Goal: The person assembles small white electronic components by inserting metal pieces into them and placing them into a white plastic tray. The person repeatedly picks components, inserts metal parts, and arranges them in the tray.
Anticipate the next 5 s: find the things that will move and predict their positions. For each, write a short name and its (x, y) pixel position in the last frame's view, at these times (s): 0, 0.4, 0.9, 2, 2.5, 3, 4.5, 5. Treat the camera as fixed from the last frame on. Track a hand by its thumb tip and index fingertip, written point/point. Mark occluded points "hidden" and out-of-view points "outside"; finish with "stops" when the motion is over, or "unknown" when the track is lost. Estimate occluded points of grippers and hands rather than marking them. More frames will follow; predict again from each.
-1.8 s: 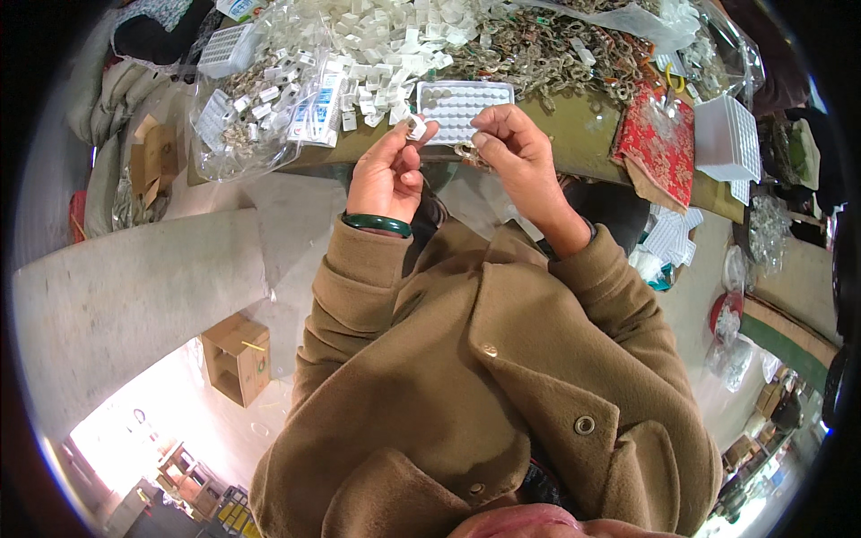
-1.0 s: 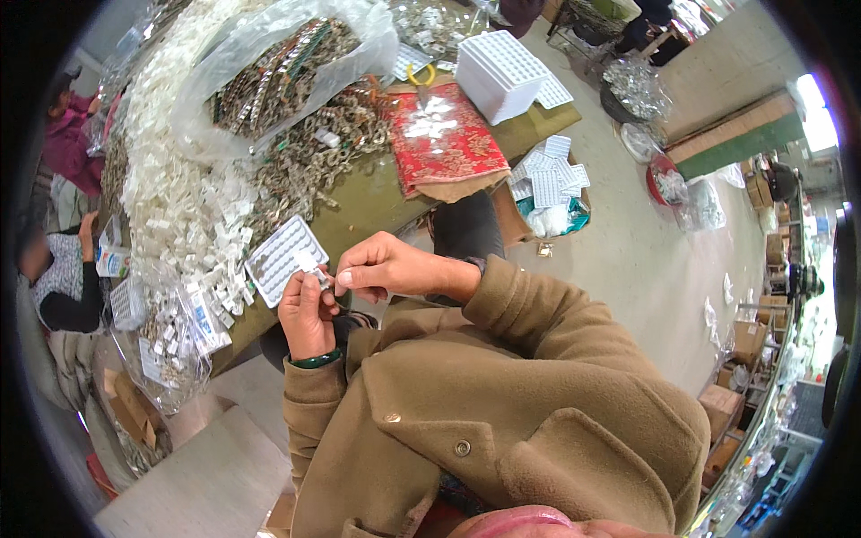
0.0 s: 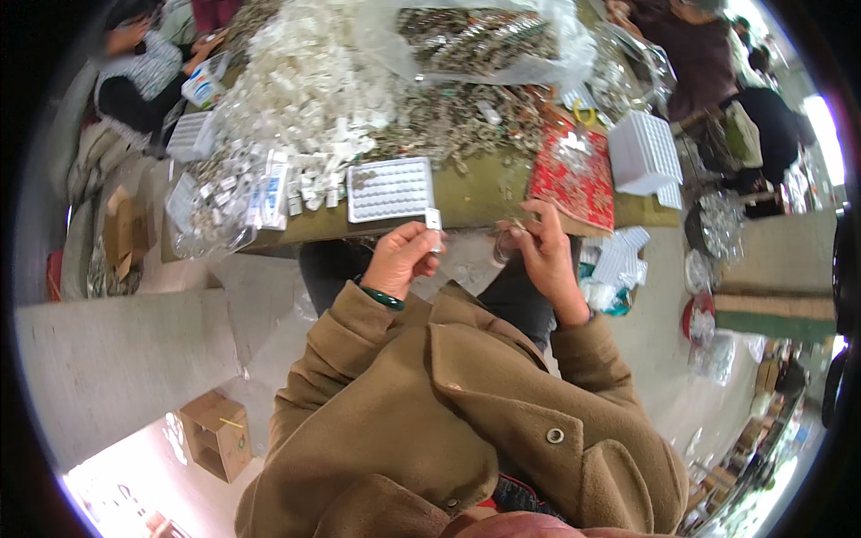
small white hinged battery case: (433, 225) (445, 234) (453, 248) (464, 253) (461, 254) (458, 249) (313, 199) (332, 194)
coiled LED wire with circuit board: (507, 242) (506, 229) (520, 238) (622, 202) hidden hidden hidden hidden
coiled LED wire with circuit board: hidden hidden hidden hidden hidden hidden (367, 118) (357, 219)
left hand: (431, 232)/(440, 237) (444, 240)/(452, 244) (449, 253)/(455, 257) (462, 256)/(465, 262) (458, 255)/(464, 260) (455, 249)/(460, 256) (333, 186)/(345, 176) (354, 187)/(369, 185)
right hand: (519, 230)/(524, 210) (518, 228)/(512, 219) (532, 238)/(529, 230) (630, 211)/(627, 201) (635, 220)/(639, 199) (602, 217)/(604, 204) (365, 129)/(359, 114) (381, 194)/(361, 190)

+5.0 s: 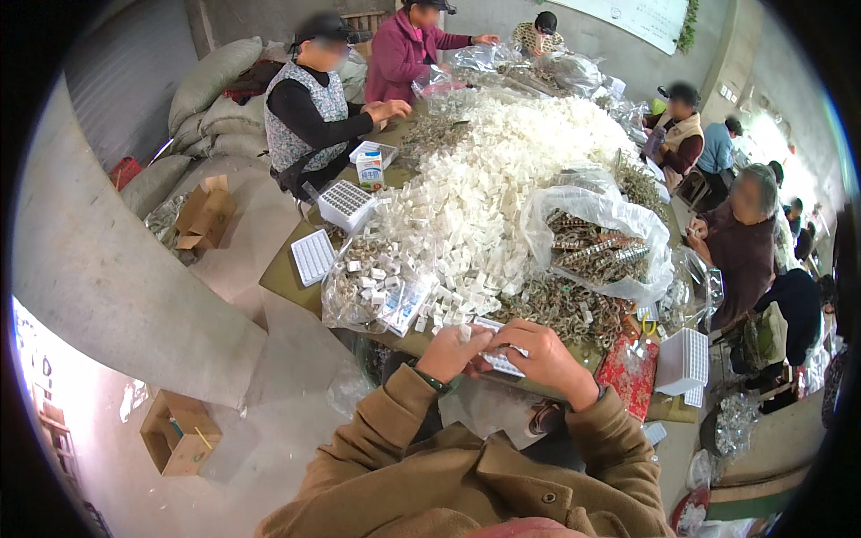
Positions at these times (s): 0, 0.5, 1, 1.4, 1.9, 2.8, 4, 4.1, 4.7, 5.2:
small white hinged battery case: (464, 332) (469, 353) (479, 362) (479, 366) (485, 347) (500, 352) (487, 333) (487, 334) (485, 348) (475, 349)
coiled LED wire with circuit board: (484, 360) (500, 366) (506, 375) (510, 376) (515, 394) (505, 396) (493, 382) (493, 383) (484, 377) (495, 379)
left hand: (486, 336)/(492, 337) (486, 361)/(489, 363) (499, 359)/(500, 357) (495, 373)/(493, 366) (489, 355)/(500, 358) (501, 369)/(503, 360) (477, 352)/(481, 336) (477, 352)/(480, 336) (480, 351)/(480, 346) (464, 346)/(473, 342)
right hand: (509, 350)/(498, 342) (514, 365)/(503, 353) (509, 355)/(513, 355) (514, 360)/(520, 359) (518, 370)/(520, 368) (514, 369)/(515, 368) (490, 360)/(494, 359) (491, 360)/(494, 359) (490, 362)/(493, 358) (499, 357)/(502, 352)

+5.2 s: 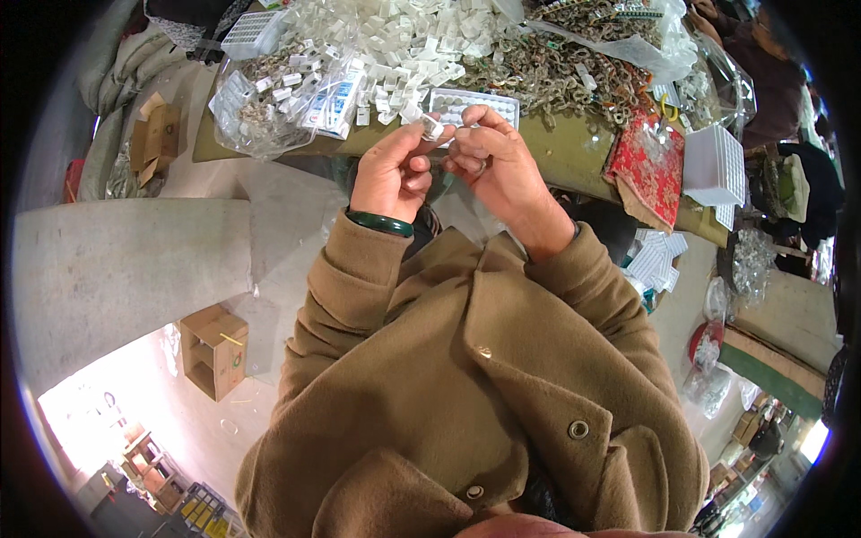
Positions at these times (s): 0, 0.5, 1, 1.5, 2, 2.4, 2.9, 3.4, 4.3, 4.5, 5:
small white hinged battery case: (430, 128) (405, 144) (424, 154) (414, 130) (428, 136) (430, 132) (430, 129) (447, 137) (487, 148) (491, 152) (499, 162)
coiled LED wire with circuit board: (465, 164) hidden hidden hidden hidden hidden hidden (468, 166) (495, 192) (501, 200) (506, 201)
left hand: (413, 127)/(427, 120) (398, 151)/(413, 147) (430, 163)/(434, 157) (411, 145)/(421, 139) (421, 140)/(430, 134) (425, 151)/(431, 139) (425, 137)/(433, 144) (441, 142)/(450, 139) (479, 164)/(489, 157) (481, 163)/(494, 160) (478, 165)/(491, 169)
right hand: (464, 132)/(467, 124) (472, 130)/(466, 135) (451, 108)/(450, 108) (444, 110)/(442, 105) (442, 133)/(447, 122) (441, 145)/(438, 140) (464, 101)/(463, 97) (464, 131)/(463, 123) (495, 150)/(496, 141) (494, 152)/(482, 155) (506, 150)/(487, 151)

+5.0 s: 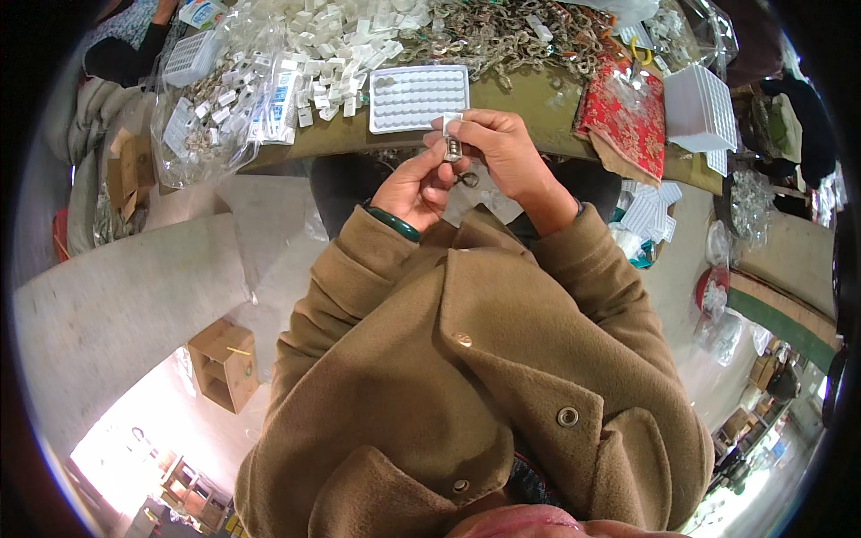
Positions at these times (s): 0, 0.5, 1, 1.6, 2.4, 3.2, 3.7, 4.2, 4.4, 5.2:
small white hinged battery case: (452, 137) (459, 132) (504, 138) (542, 161) (521, 151) (519, 142) (519, 145) (517, 146) (521, 141) (495, 134)
coiled LED wire with circuit board: (467, 178) (485, 175) (502, 174) (517, 168) (511, 197) (509, 192) (503, 191) (506, 194) (508, 187) (492, 180)
left hand: (431, 143)/(447, 145) (437, 126)/(464, 133) (461, 116)/(495, 143) (542, 172)/(542, 164) (507, 143)/(527, 153) (506, 138)/(525, 147) (506, 139)/(525, 150) (503, 139)/(522, 150) (508, 135)/(528, 145) (486, 131)/(496, 140)
right hand: (455, 123)/(436, 128) (463, 149)/(455, 118) (505, 147)/(503, 132) (619, 128)/(620, 121) (618, 110)/(621, 106) (624, 107)/(624, 102) (630, 111)/(630, 92) (618, 114)/(613, 105) (613, 112)/(608, 106) (515, 134)/(513, 126)

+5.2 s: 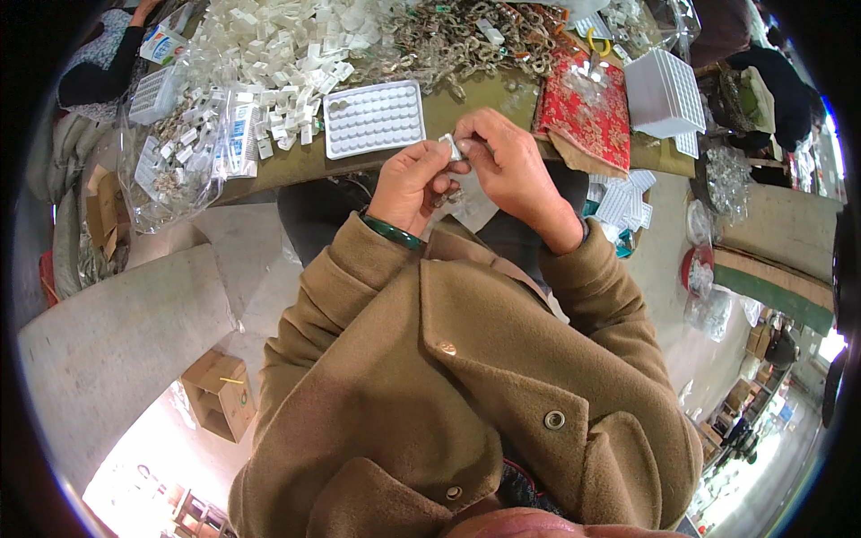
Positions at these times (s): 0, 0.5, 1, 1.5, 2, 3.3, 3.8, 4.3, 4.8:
small white hinged battery case: (449, 147) (426, 158) (387, 156) hidden hidden hidden hidden hidden hidden
coiled LED wire with circuit board: (451, 194) (426, 200) (415, 203) (381, 173) hidden hidden hidden hidden hidden
coiled LED wire with circuit board: hidden hidden hidden (385, 14) (341, 98) (396, 172) (399, 155) (394, 169) hidden
left hand: (440, 144)/(452, 153) (423, 155)/(431, 163) (391, 146)/(405, 152) (366, 109)/(378, 99) (344, 97)/(354, 90) (396, 151)/(397, 150) (390, 163)/(386, 161) (287, 132)/(283, 148) (283, 96)/(278, 103)
right hand: (470, 144)/(466, 137) (444, 151)/(438, 146) (387, 70)/(394, 64) (405, 22)/(401, 17) (365, 114)/(350, 101) (403, 138)/(403, 132) (402, 143)/(405, 139) (394, 149)/(399, 147) (390, 136)/(388, 131)

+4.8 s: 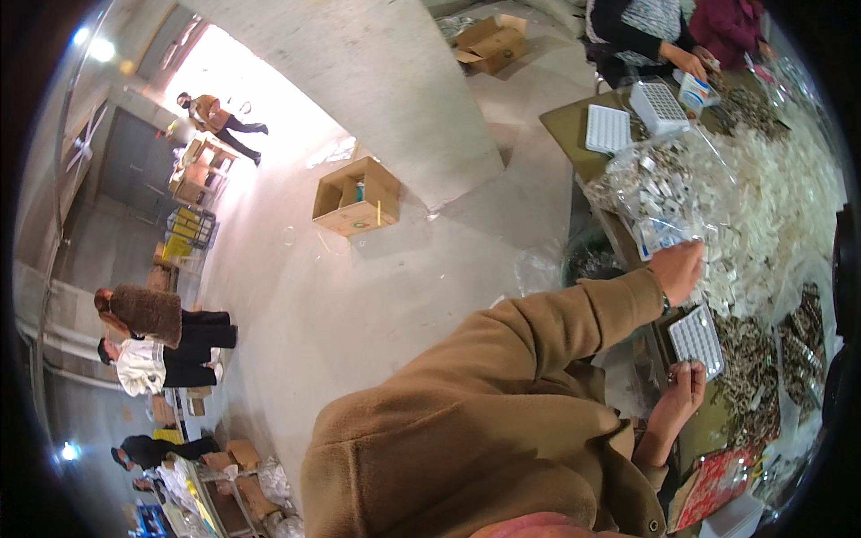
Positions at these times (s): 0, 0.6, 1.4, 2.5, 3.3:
coiled LED wire with circuit board: hidden hidden (679, 392) (683, 390) (644, 385)
small white hinged battery case: hidden (698, 382) (700, 350) (698, 348) (686, 352)
left hand: (697, 261)/(692, 257) (699, 367)/(702, 366) (689, 359)/(696, 351) (694, 352)/(693, 352) (679, 329)/(683, 337)
right hand: (688, 366)/(690, 363) (708, 379)/(711, 369) (702, 380)/(700, 379) (695, 380)/(702, 377) (689, 372)/(696, 368)

